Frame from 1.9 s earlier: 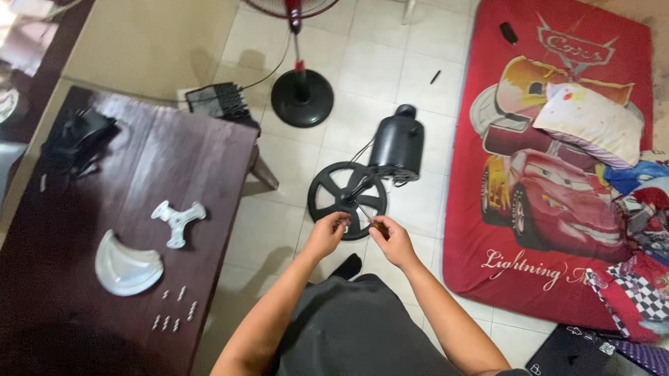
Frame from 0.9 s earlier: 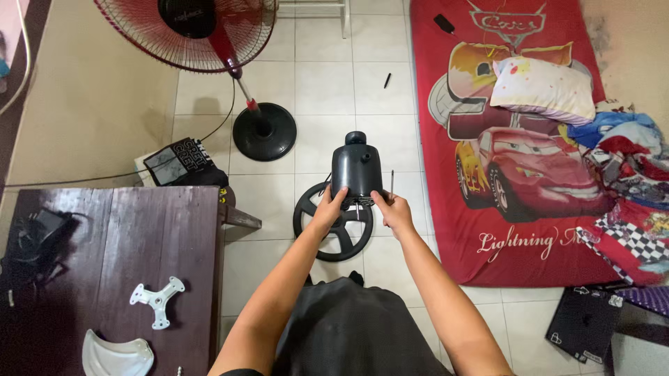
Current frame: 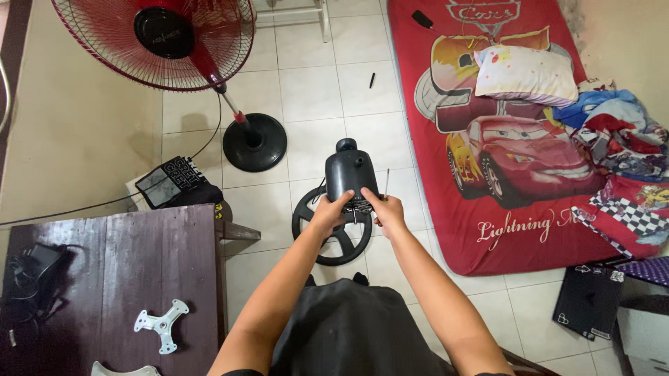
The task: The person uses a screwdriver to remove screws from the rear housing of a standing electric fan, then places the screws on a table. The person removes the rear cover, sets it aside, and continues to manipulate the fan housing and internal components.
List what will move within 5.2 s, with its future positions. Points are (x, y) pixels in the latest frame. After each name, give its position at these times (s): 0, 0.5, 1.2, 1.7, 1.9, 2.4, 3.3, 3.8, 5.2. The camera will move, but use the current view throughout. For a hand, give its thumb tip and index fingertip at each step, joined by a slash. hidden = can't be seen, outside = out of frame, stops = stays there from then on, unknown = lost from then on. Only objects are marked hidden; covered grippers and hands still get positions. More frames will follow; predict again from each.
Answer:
yellow-handled screwdriver: (386, 189) (388, 188) (381, 194) (380, 200) (378, 201) (377, 209) (372, 241) (312, 255) (206, 224)
round black perforated motor cover: (354, 206) (353, 206) (353, 207) (350, 210) (349, 211) (349, 216) (336, 254) (285, 292) (200, 262)
left hand: (351, 192)/(344, 198) (349, 194)/(343, 197) (350, 197)/(332, 188) (346, 201)/(309, 194) (345, 204)/(313, 197) (346, 214)/(312, 205) (313, 260)/(310, 241) (249, 310)/(251, 298) (167, 298)/(153, 307)
right hand: (364, 190)/(369, 204) (363, 192)/(369, 205) (360, 200)/(362, 198) (359, 206)/(365, 205) (359, 207)/(371, 200) (362, 217)/(381, 196) (360, 251)/(361, 249) (287, 287)/(280, 274) (177, 255)/(178, 244)

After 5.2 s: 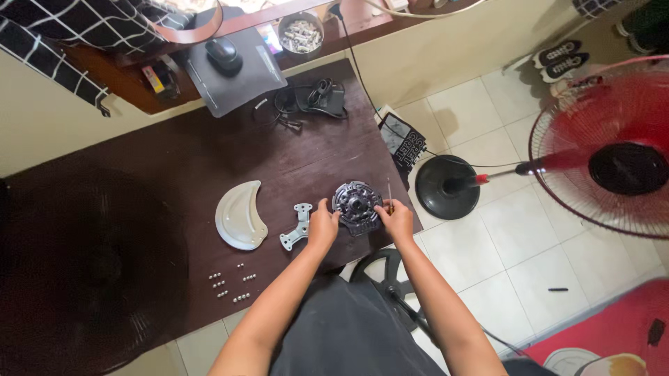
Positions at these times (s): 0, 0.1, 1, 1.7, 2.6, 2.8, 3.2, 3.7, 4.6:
yellow-handled screwdriver: (390, 201) (389, 201) (379, 204) (287, 156) (292, 162) (310, 166) stops
round black perforated motor cover: (356, 207) (356, 208) (353, 213) (353, 184) stops
black fan motor housing: (525, 369) (525, 369) (525, 369) (525, 369) (525, 369) (525, 369) (525, 369) (525, 369) (508, 370)
left hand: (338, 212)/(327, 201) (339, 213)/(330, 209) (331, 218)/(329, 217) (257, 159)/(254, 149) (267, 169)/(265, 161) (309, 196)/(310, 188) (384, 294)/(392, 291) (467, 351)/(472, 333) (489, 357)/(472, 330)
right hand: (375, 207)/(383, 202) (375, 208)/(382, 204) (369, 212)/(378, 208) (284, 148)/(279, 145) (301, 161)/(299, 150) (347, 193)/(348, 186) (409, 329)/(412, 323) outside outside

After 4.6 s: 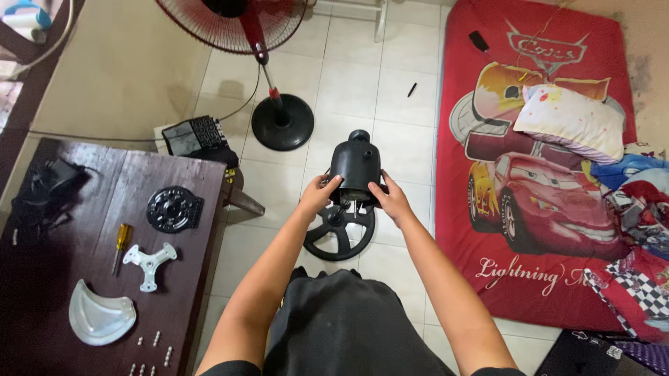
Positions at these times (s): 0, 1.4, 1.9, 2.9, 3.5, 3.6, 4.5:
left hand: (339, 177)/(329, 177) (334, 186)/(324, 168) (324, 196)/(325, 168) (344, 183)/(333, 164) (343, 184)/(333, 165) (343, 185)/(334, 165) (339, 188)/(329, 167)
right hand: (371, 184)/(380, 170) (366, 212)/(368, 201) (367, 209)/(372, 210) (368, 186)/(381, 170) stops

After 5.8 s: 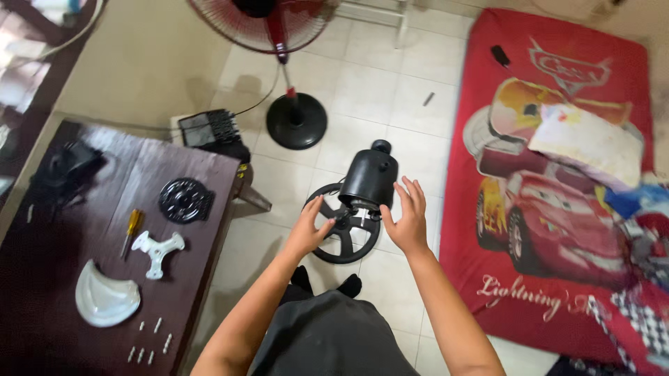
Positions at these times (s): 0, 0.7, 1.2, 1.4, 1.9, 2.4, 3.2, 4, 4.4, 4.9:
round black perforated motor cover: (185, 201) (185, 201) (185, 201) (185, 201) (192, 192) (205, 205) (232, 204) (345, 250) (370, 228) (382, 211)
left hand: (333, 221)/(321, 195) (260, 293)/(258, 303) (194, 304)/(192, 306) (187, 286)/(186, 286) (200, 215)/(190, 211) (192, 217)/(179, 224) (201, 207)/(193, 201) (323, 241)/(324, 230) (351, 220)/(351, 208) (363, 208)/(363, 198)
right hand: (383, 207)/(396, 186) (292, 279)/(289, 276) (231, 269)/(228, 266) (216, 258)/(214, 255) (199, 189)/(198, 186) (203, 187)/(202, 177) (249, 189)/(253, 181) (368, 255)/(376, 252) (392, 233)/(399, 232) (403, 217)/(408, 214)

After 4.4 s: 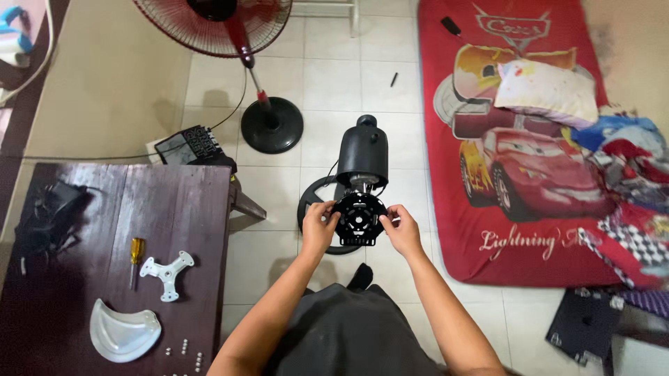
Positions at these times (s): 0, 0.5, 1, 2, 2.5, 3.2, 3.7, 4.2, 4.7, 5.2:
round black perforated motor cover: (359, 218) (368, 197) (366, 189) (363, 180) (366, 181) (365, 183) (366, 181) (365, 184) stops
left hand: (338, 214)/(335, 203) (347, 199)/(344, 190) (345, 193)/(344, 186) (340, 158)/(321, 153) (356, 162)/(341, 156) (355, 165)/(341, 157) (355, 170)/(332, 151) (349, 191)/(335, 155) (344, 193)/(331, 155) (343, 193)/(333, 153)
right hand: (381, 218)/(387, 215) (387, 199)/(392, 195) (387, 195)/(390, 191) (384, 185)/(388, 181) (381, 185)/(390, 181) (380, 183)/(391, 180) (382, 182)/(389, 173) (384, 183)/(389, 165) (376, 191)/(388, 165) (376, 192)/(387, 159)

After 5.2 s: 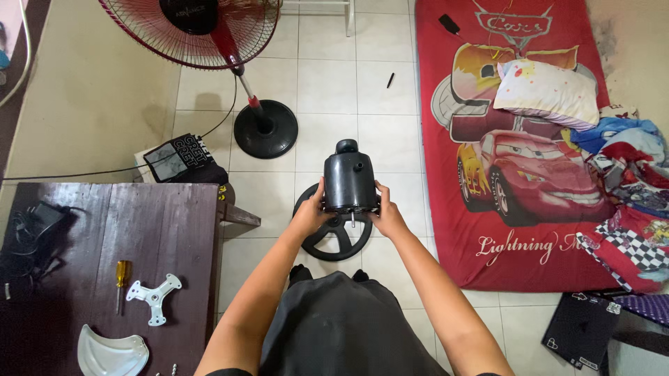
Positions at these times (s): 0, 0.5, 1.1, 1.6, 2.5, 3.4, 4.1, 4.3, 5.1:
left hand: (331, 216)/(321, 175) (330, 212)/(324, 188) (329, 210)/(325, 189) (328, 213)/(323, 199) (331, 218)/(321, 182) (330, 217)/(322, 183) (330, 219)/(321, 187) (330, 218)/(325, 188) (327, 216)/(323, 192)

